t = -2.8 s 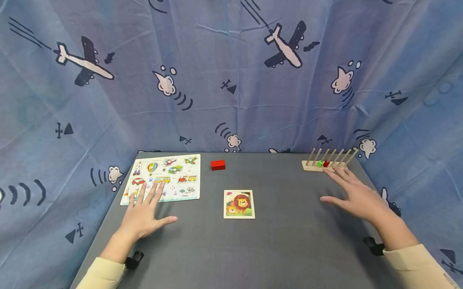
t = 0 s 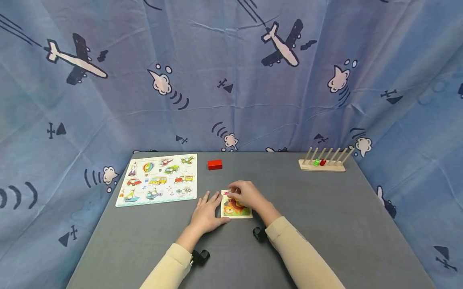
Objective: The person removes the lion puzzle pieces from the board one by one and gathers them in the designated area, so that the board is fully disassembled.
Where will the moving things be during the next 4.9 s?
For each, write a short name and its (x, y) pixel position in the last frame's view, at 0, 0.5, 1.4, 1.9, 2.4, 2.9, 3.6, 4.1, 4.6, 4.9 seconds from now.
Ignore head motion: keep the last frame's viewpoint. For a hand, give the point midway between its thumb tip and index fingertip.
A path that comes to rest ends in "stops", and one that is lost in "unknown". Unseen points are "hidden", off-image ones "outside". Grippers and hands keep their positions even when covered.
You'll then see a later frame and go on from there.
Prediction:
jigsaw corner piece with pink butterfly: (227, 194) (227, 194) (228, 194) (228, 194) (234, 186) (264, 185) (274, 188) stops
right hand: (236, 192) (234, 195) (234, 195) (233, 193) (241, 184) (270, 181) (279, 184) (276, 179) (263, 180) (256, 183)

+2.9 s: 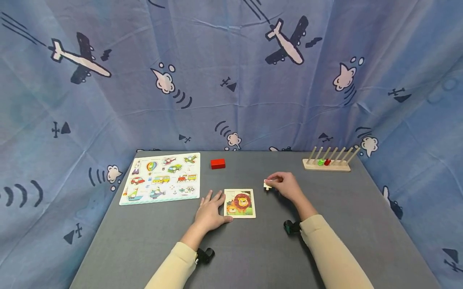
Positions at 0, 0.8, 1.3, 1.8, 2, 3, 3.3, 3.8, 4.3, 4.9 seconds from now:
jigsaw corner piece with pink butterfly: (267, 185) (277, 188) stops
cream jigsaw edge piece with red mane: (239, 195) (239, 195) (239, 195) (239, 195) (239, 195) (238, 194) (238, 194) (238, 194) (239, 193) (251, 186)
right hand: (273, 180) (283, 183) (280, 178) (266, 180) (259, 183) (240, 196) (241, 197) (242, 193) (243, 191) (260, 183)

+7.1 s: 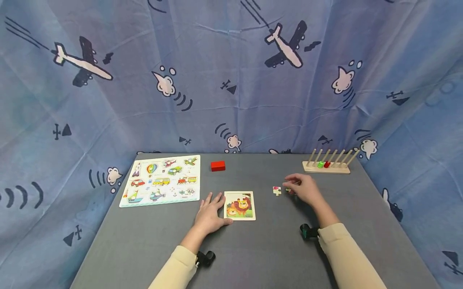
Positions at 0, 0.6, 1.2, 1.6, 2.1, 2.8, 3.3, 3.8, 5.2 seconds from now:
jigsaw corner piece with dark patch and mane: (247, 197) (247, 197) (247, 197) (247, 197) (248, 197) (248, 196) (251, 194) (278, 188) (306, 191)
right hand: (292, 182) (273, 188) (256, 192) (251, 198) (250, 200) (252, 197) (257, 189) (286, 182) (314, 185)

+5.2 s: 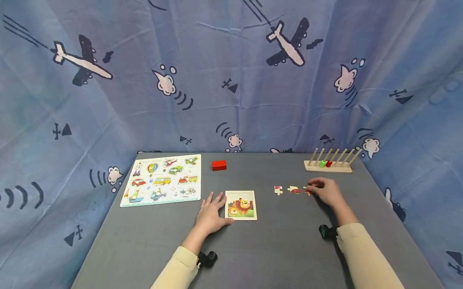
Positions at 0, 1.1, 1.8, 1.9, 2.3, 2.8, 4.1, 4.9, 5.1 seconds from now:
jigsaw edge piece with orange lion cub head: (232, 206) (232, 206) (232, 206) (232, 206) (232, 206) (232, 205) (237, 200) (265, 195) (270, 196)
right hand: (315, 184) (287, 186) (261, 192) (258, 193) (245, 198) (238, 202) (243, 195) (272, 192) (278, 193)

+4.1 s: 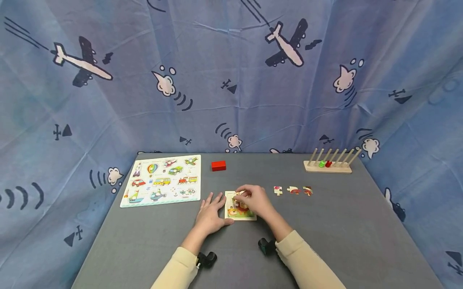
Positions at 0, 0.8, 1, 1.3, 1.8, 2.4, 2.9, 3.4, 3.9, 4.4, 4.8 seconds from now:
jigsaw edge piece with orange lion cub head: (237, 200) (265, 195) (270, 197) (278, 200) stops
right hand: (243, 195) (272, 192) (278, 193) (286, 198) (288, 200) (279, 190) (260, 195) (246, 200) (246, 202) (245, 201) (248, 197)

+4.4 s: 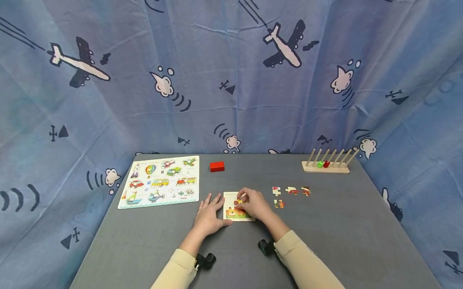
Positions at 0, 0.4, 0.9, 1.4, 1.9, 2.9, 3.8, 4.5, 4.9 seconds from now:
red-orange jigsaw centre piece with lion mane: (239, 204) (242, 200) (261, 199) (283, 199) (292, 203) stops
right hand: (244, 202) (247, 197) (267, 194) (287, 193) (298, 196) (298, 189) (264, 195) (252, 203) (251, 205)

